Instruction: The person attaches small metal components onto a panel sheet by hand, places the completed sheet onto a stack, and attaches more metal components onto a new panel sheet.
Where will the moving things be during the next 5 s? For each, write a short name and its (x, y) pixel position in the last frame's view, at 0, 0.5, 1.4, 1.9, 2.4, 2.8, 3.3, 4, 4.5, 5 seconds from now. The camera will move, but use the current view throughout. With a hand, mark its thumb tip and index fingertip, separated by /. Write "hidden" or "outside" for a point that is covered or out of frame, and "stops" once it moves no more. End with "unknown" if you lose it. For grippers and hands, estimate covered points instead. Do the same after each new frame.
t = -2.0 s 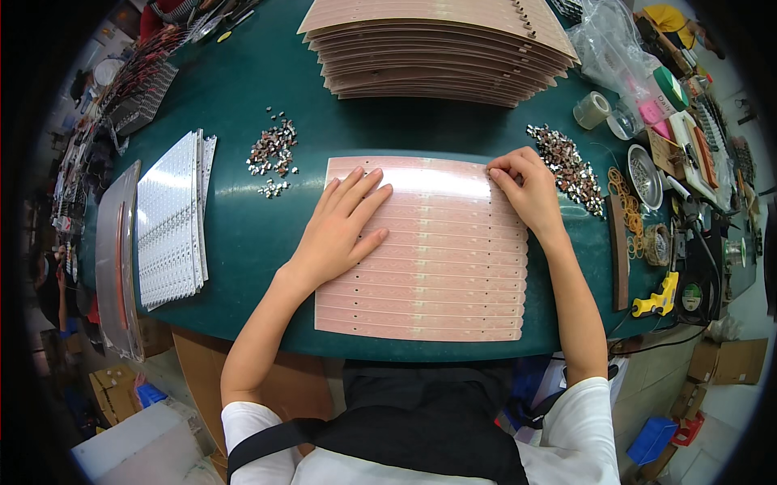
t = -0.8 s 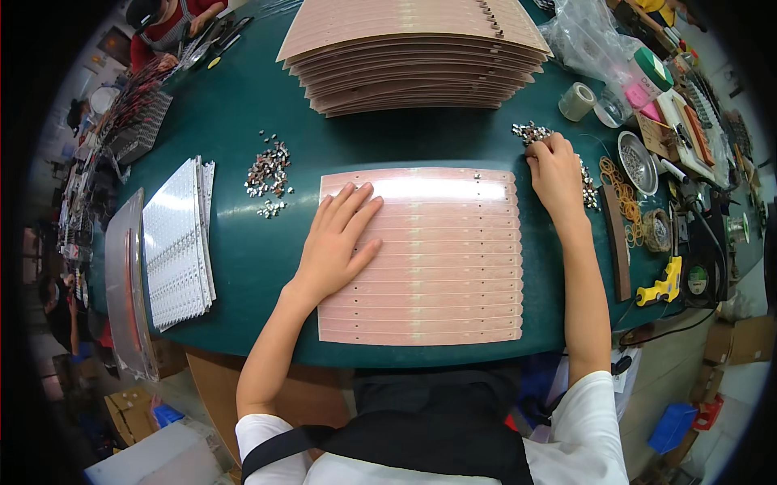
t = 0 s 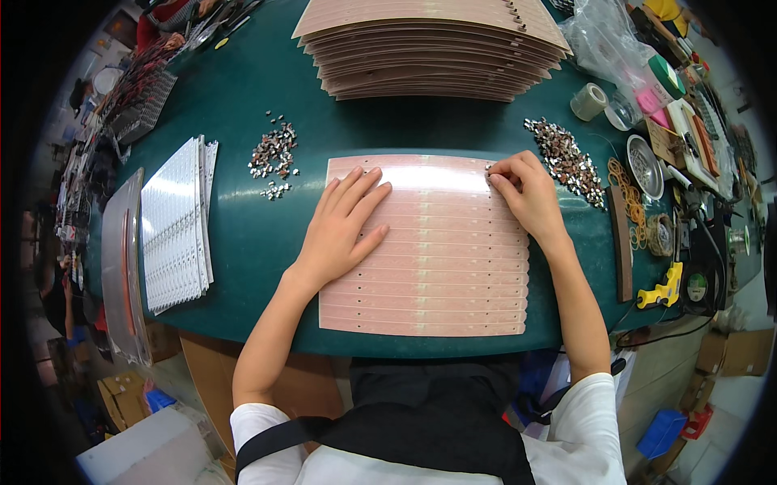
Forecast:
small metal component: hidden hidden hidden (517, 168) (489, 187) stops
left hand: (380, 226)/(386, 186) (381, 226)/(386, 185) (317, 209)/(317, 181) (278, 186)/(276, 183) (282, 173)/(283, 167) stops
right hand: (494, 178)/(495, 172) (493, 177)/(496, 172) (554, 166)/(552, 159) (524, 172)/(520, 164) (499, 191)/(498, 184) (494, 190)/(493, 184) (540, 156)/(536, 148) (497, 200)/(500, 197) (495, 201)/(498, 197) (544, 176)/(542, 170)

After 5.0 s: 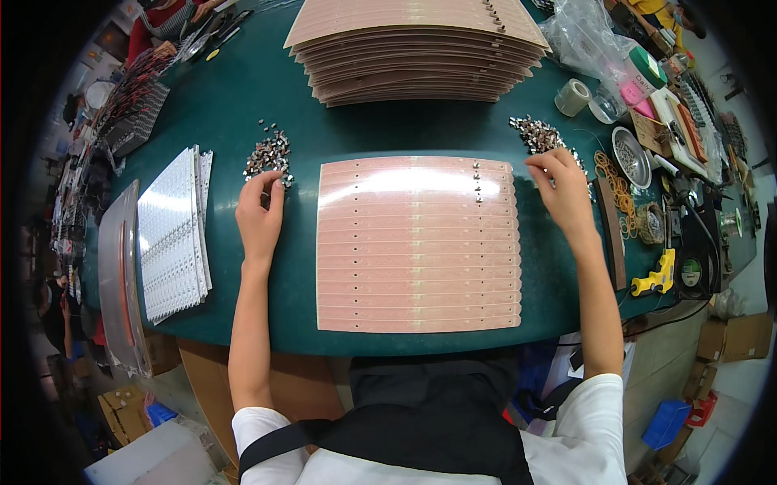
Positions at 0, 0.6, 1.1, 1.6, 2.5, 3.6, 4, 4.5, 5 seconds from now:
small metal component: hidden hidden hidden hidden (497, 204) (476, 221) (481, 225) stops
right hand: (531, 172)/(529, 165) (497, 205)/(500, 201) (486, 212)/(489, 205) (515, 192)/(514, 183) (503, 207)/(504, 203) (484, 226)/(488, 221) (502, 213)/(504, 202) (566, 162)/(553, 164) (570, 164)/(557, 164)

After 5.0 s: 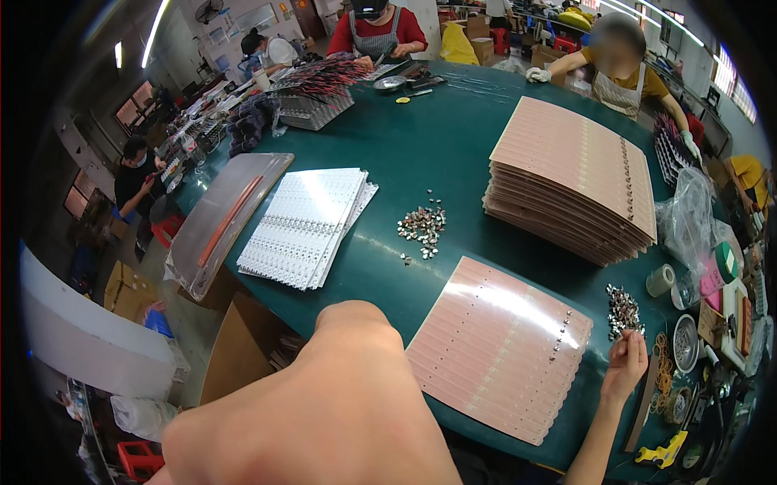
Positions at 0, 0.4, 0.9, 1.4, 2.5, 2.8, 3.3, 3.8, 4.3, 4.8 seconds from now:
small metal component: hidden hidden hidden hidden hidden (621, 342) (598, 357) (549, 364) stops
left hand: (187, 462)/(261, 442) (195, 464)/(257, 440) (198, 468)/(248, 444) (194, 483)/(234, 456) (427, 237)/(428, 223) (408, 231)/(410, 225) (405, 225)/(406, 219) (411, 229)/(412, 222) stops
right hand: (635, 336)/(626, 332) (634, 335)/(624, 332) (633, 335)/(624, 332) (632, 334)/(622, 332) (623, 341)/(628, 336) (623, 345)/(625, 341) (602, 359)/(599, 352) (553, 369)/(555, 363) (552, 371)/(555, 366) (621, 359)/(623, 351)

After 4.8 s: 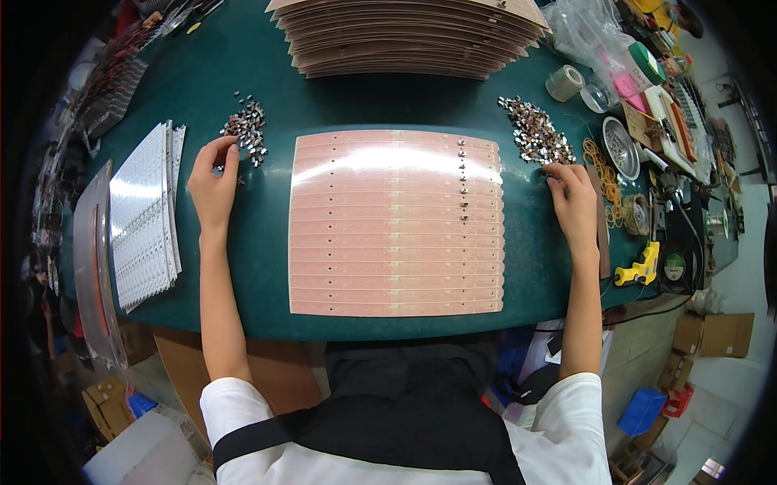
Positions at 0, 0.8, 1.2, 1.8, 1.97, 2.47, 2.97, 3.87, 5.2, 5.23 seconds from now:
right hand: (550, 178)/(549, 168) (473, 232)/(472, 224) (472, 232)/(473, 225) (534, 169)/(534, 160) (532, 159)/(533, 151) (476, 242)/(479, 237) (475, 245)/(478, 239) (471, 231)/(473, 224) (471, 260)/(474, 256) (471, 260)/(474, 256)

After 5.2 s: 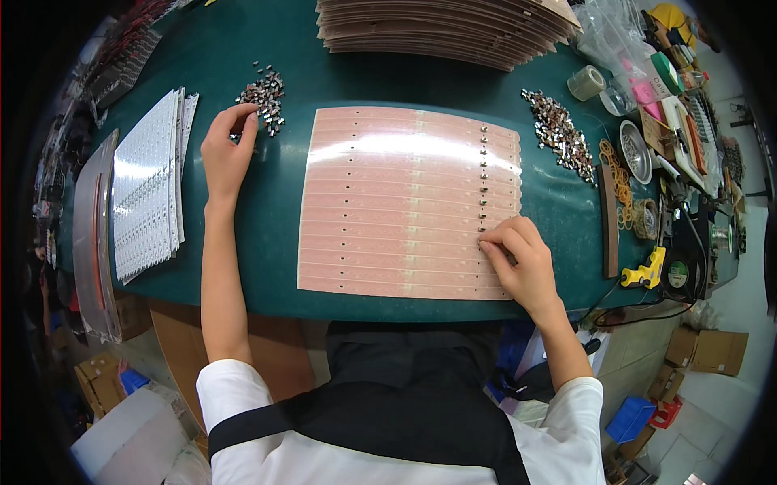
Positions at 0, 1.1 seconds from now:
right hand: (486, 244)/(490, 240) (518, 239)/(511, 230)

